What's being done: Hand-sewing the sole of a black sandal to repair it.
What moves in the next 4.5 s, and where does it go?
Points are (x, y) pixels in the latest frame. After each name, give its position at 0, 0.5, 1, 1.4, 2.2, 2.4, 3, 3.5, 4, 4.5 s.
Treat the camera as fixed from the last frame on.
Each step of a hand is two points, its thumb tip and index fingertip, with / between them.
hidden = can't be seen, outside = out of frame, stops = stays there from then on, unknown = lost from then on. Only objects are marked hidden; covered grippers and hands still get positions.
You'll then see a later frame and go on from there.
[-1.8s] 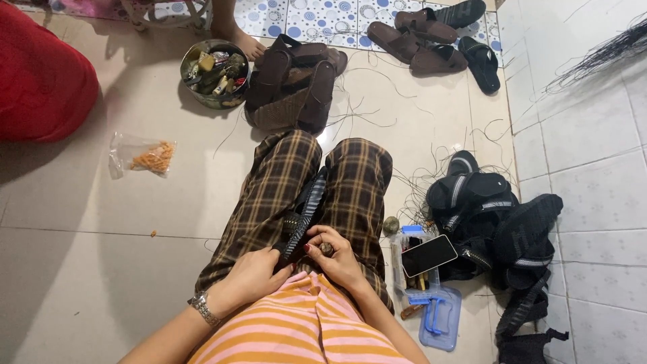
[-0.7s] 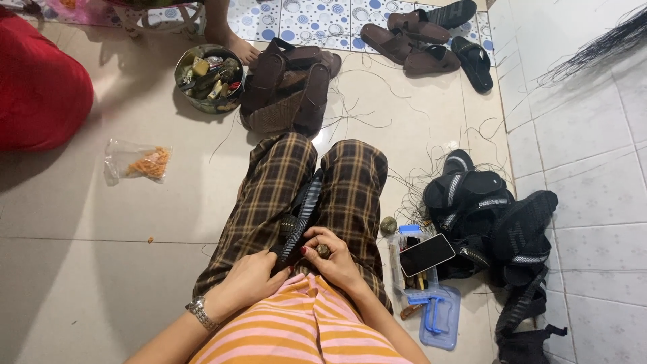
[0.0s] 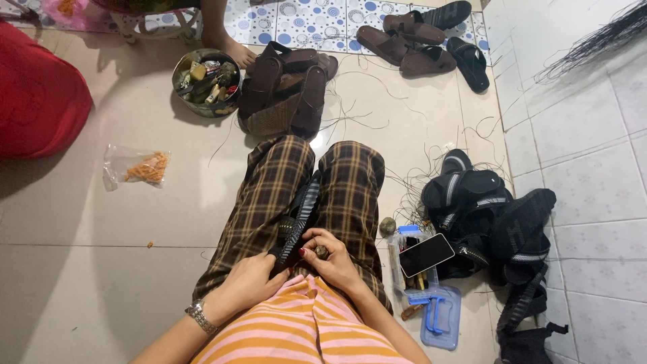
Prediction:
wooden-handled sewing awl: (320, 252) (320, 252) (321, 253) (321, 252) (315, 274) (313, 273) (302, 270) (296, 266) (295, 263) hidden
right hand: (302, 251)/(304, 253) (301, 250)/(303, 253) (301, 251)/(304, 253) (302, 251)/(304, 253) (318, 279)/(305, 261) (317, 278)/(303, 263) (308, 275)/(290, 259) (298, 270)/(283, 257) (291, 267)/(278, 255) (284, 265)/(274, 250)

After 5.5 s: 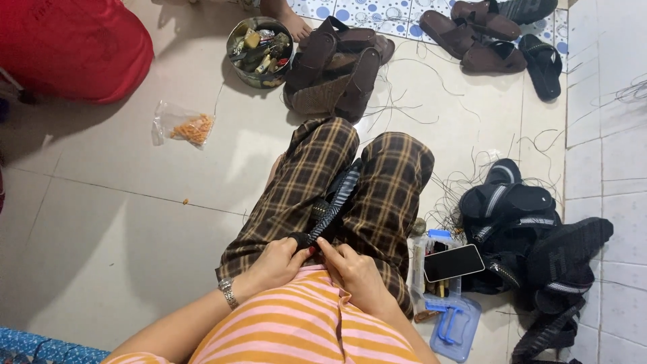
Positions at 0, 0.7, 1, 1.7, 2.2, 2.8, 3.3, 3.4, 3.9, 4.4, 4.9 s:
wooden-handled sewing awl: hidden hidden hidden hidden (326, 248) (328, 248) (325, 247) (322, 247) (340, 255) (358, 263) (360, 262)
left hand: (310, 250)/(292, 261) (309, 251)/(290, 261) (309, 251)/(290, 261) (304, 248)/(288, 256) (306, 252)/(294, 251) (280, 237)/(290, 231) (296, 249)/(300, 241) (307, 258)/(295, 244) (301, 241)/(294, 236) (307, 245)/(296, 245) (308, 246)/(296, 241)
right hand: (330, 265)/(321, 240) (334, 266)/(319, 239) (335, 263)/(318, 240) (321, 250)/(312, 235) (321, 252)/(322, 240) (326, 254)/(326, 243) (327, 251)/(323, 242) (324, 251)/(320, 241) (343, 280)/(344, 253) (342, 258)/(341, 255) (336, 269)/(336, 268)

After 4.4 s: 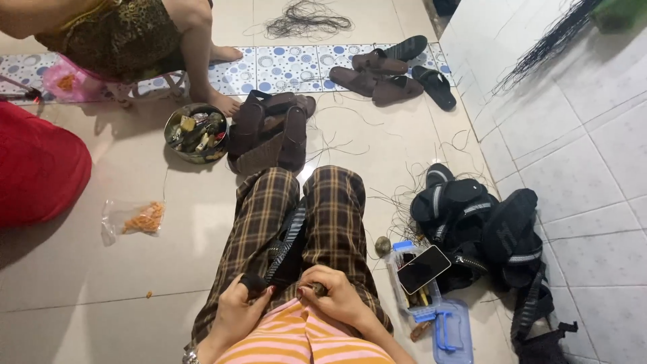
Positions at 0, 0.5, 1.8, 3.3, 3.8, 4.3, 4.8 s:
wooden-handled sewing awl: (317, 289) (318, 287) (314, 289) (336, 311) (347, 314) (445, 298) (425, 281)
left hand: (270, 290)/(261, 295) (274, 292)/(261, 292) (276, 293)/(254, 300) (281, 296)/(259, 305) (284, 299)/(256, 309) (275, 290)/(262, 289) (270, 294)/(259, 295)
right hand: (300, 288)/(300, 287) (297, 300)/(298, 300) (292, 299)/(296, 301) (320, 318)/(312, 313) (329, 322)/(324, 318) (432, 295)/(429, 291) (416, 275)/(412, 266)

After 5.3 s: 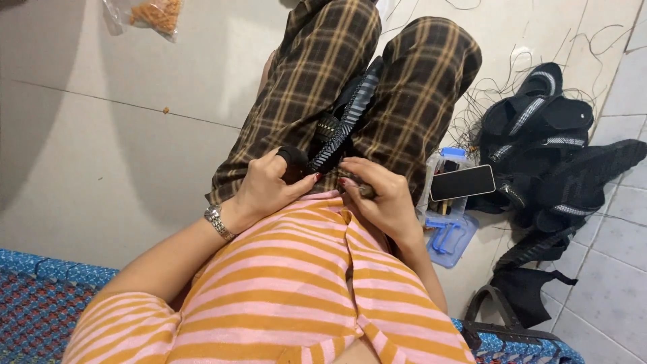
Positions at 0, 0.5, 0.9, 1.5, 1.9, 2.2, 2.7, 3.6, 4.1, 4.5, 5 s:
wooden-handled sewing awl: (362, 189) (348, 184) (361, 183) (433, 200) (497, 210) (510, 214) (494, 205) (485, 202) (483, 200) (481, 200) (477, 198)
left hand: (310, 175)/(297, 166) (313, 178)/(296, 166) (314, 174)/(280, 178) (314, 176)/(293, 173) (316, 176)/(301, 165) (316, 174)/(296, 171) (319, 173)/(283, 176) (320, 174)/(288, 176) (321, 174)/(285, 176) (319, 174)/(284, 176) (321, 166)/(298, 172)
right hand: (344, 182)/(340, 167) (331, 180)/(327, 169) (345, 176)/(345, 177) (415, 193)/(412, 194) (484, 202)/(482, 199) (497, 206)/(510, 189) (482, 198)/(491, 182) (471, 193)/(477, 179) (470, 192)/(478, 177) (468, 193)/(476, 177) (464, 190)/(471, 173)

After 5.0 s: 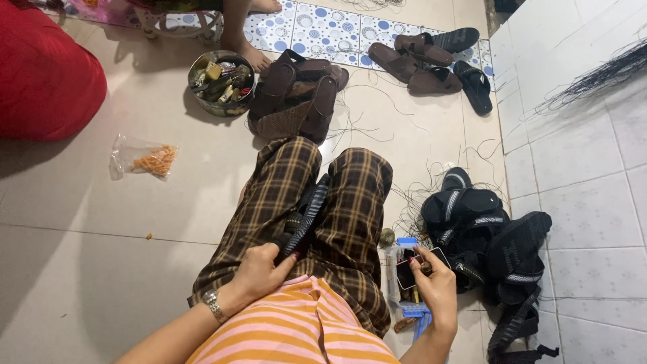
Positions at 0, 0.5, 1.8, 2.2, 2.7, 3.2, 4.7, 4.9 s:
black sandal with gold-studded strap: (305, 217) (333, 218) (377, 198) (396, 185) (389, 173) stops
wooden-handled sewing awl: (425, 266) (407, 272) (415, 276) (404, 230) (435, 206) (478, 174) (364, 203) (365, 203)
black sandal with white-patterned strap: (462, 204) (462, 204) (462, 204) (462, 204) (474, 196) (469, 135) (323, 209) (321, 209)
left hand: (295, 257)/(276, 265) (251, 260)/(258, 240) (271, 217)/(271, 192) (240, 229)/(226, 212) (300, 228)/(282, 194) (327, 201)/(315, 170) (312, 228)/(292, 225) (314, 229)/(293, 228)
right hand: (412, 261)/(414, 247) (426, 243)/(408, 228) (426, 248)/(430, 251) (413, 210)/(409, 215) (448, 203)/(465, 199) (457, 165)/(464, 166) (352, 196)/(361, 176) (351, 197)/(361, 176)

